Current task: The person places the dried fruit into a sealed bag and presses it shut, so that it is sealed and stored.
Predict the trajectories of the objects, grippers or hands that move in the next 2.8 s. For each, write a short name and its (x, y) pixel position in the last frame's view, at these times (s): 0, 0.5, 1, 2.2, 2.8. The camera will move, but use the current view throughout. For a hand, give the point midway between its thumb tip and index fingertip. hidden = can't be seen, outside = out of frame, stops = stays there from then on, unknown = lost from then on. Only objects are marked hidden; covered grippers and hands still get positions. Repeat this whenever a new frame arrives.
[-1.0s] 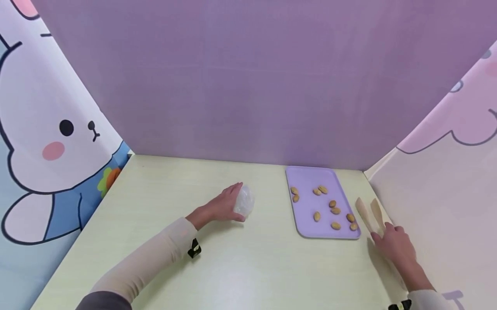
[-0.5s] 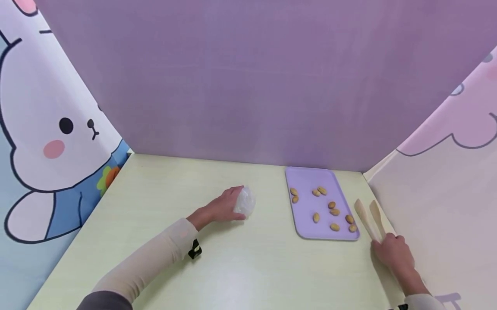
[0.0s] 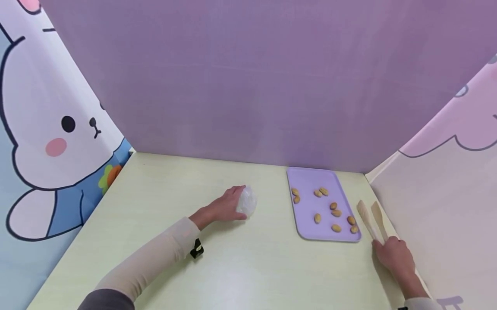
small clear plastic bag: (246, 202) (248, 200) (245, 195) (236, 193) (236, 191)
beige tongs: (379, 232) (378, 221) (358, 204) (318, 202) (316, 201)
left hand: (244, 201) (245, 198) (242, 194) (232, 192) (232, 191)
right hand: (385, 245) (383, 230) (363, 216) (324, 210) (322, 211)

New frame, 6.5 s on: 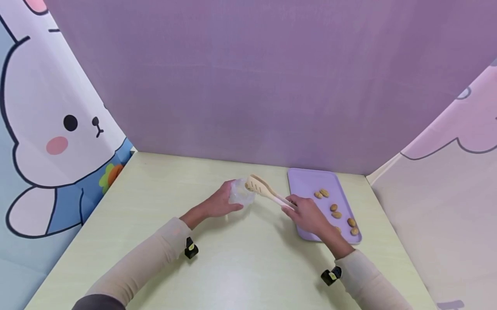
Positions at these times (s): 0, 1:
beige tongs: (274, 195) (297, 191)
almond: (248, 185) (239, 190)
right hand: (282, 207) (304, 204)

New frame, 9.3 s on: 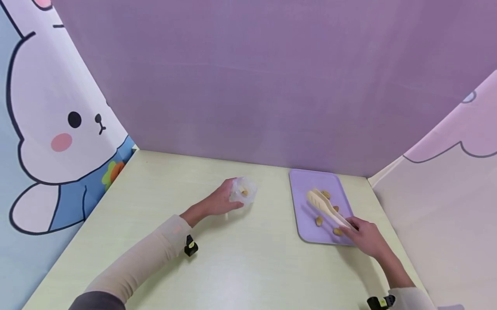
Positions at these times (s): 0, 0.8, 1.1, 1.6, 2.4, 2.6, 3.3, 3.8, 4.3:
beige tongs: (333, 214) (338, 227) (338, 227) (336, 227) (335, 225) (335, 225) (329, 215) (323, 207) (314, 201)
almond: (319, 221) (319, 221) (319, 221) (319, 221) (317, 222) (315, 221) (310, 211) (303, 203) (294, 195)
right hand: (339, 226) (346, 237) (345, 237) (345, 240) (343, 237) (342, 236) (336, 228) (330, 221) (319, 212)

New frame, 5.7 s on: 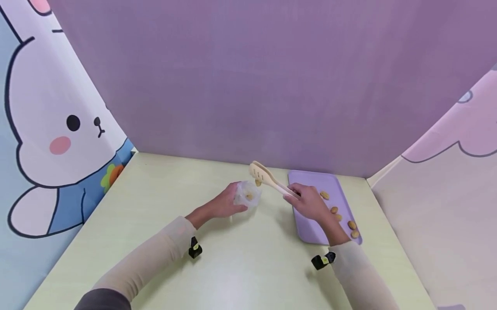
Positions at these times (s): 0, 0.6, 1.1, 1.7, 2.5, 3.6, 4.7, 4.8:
beige tongs: (276, 184) (274, 185) (280, 183) (297, 182) (323, 185) (334, 201) stops
right hand: (284, 195) (282, 195) (287, 194) (304, 193) (328, 197) (339, 213) stops

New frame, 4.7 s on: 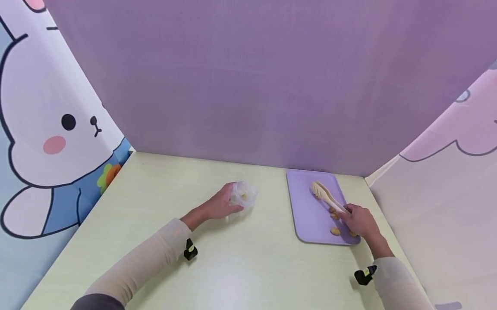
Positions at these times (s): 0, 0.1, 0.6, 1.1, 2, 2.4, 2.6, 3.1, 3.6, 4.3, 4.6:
beige tongs: (332, 201) (332, 201) (333, 199) (330, 198) (314, 192) (307, 192) (303, 191) (293, 192) (281, 192) stops
almond: (318, 196) (318, 196) (315, 191) (312, 190) (295, 186) (286, 185) (281, 185) (271, 186) (260, 186) (250, 195) hidden
right hand: (339, 213) (339, 212) (338, 209) (335, 210) (320, 203) (312, 202) (308, 203) (298, 203) (288, 202) stops

